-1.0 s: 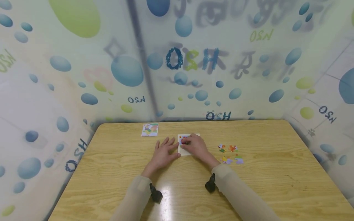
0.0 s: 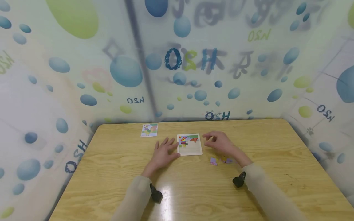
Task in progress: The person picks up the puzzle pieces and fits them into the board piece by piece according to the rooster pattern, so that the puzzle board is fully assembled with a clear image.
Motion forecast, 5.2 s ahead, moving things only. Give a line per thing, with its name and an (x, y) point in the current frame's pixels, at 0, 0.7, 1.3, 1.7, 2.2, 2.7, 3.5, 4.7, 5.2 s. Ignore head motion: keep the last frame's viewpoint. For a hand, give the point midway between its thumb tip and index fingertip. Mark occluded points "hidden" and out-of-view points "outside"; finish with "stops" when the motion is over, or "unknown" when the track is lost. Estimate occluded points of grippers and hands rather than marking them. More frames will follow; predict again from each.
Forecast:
green and blue puzzle piece: (221, 147) (221, 147) (222, 145) (219, 142) (200, 140) (190, 141) (188, 142) stops
right hand: (200, 140) (218, 146) (219, 147) (217, 141) (198, 138) (189, 139) (186, 141) (185, 143) (188, 140)

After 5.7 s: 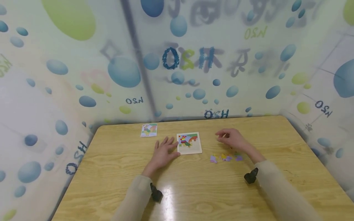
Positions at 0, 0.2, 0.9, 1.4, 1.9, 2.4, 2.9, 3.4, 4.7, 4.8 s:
orange and red puzzle piece: (232, 145) (232, 145) (232, 145) (231, 144) (225, 143) (208, 141) (193, 140) stops
right hand: (214, 137) (223, 140) (228, 145) (227, 145) (221, 143) (205, 141) (192, 141) stops

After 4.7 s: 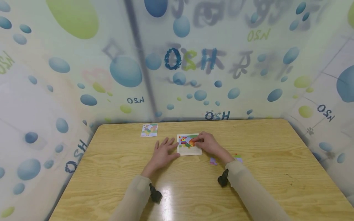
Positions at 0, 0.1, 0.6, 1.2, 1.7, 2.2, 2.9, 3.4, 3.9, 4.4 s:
lilac puzzle piece: (213, 161) (213, 161) (213, 161) (213, 161) (213, 161) (213, 160) (214, 159) (214, 160) (203, 153) (186, 148)
right hand: (191, 143) (191, 143) (201, 141) (216, 152) (212, 159) (212, 160) (210, 160) (209, 159) (199, 151) (182, 145)

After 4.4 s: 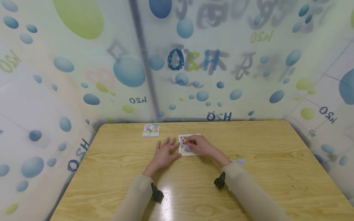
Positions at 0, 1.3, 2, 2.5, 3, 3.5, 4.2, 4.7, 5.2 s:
yellow and lilac puzzle piece: (228, 161) (228, 161) (228, 161) (228, 161) (228, 161) (228, 161) (227, 160) (226, 159) (216, 156)
right hand: (184, 145) (180, 148) (180, 150) (181, 149) (203, 146) (223, 156) (223, 160) (222, 160) (213, 155)

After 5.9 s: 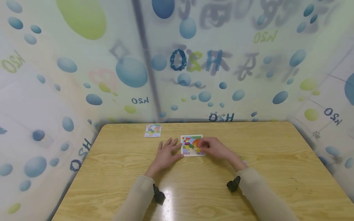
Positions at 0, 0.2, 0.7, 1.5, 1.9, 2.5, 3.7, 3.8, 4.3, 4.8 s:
yellow and lilac puzzle piece: (199, 150) (195, 149) (191, 150) stops
right hand: (197, 149) (192, 148) (190, 150) (189, 151) (188, 151) (191, 149) (233, 155) (235, 155) (238, 160) (238, 160)

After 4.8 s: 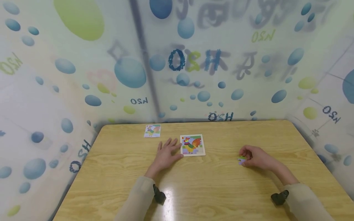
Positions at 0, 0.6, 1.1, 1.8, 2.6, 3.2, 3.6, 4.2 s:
green and lilac puzzle piece: (242, 160) (235, 157) (220, 154) (201, 150) stops
right hand: (237, 160) (232, 153) (218, 151) (199, 148) (197, 147) stops

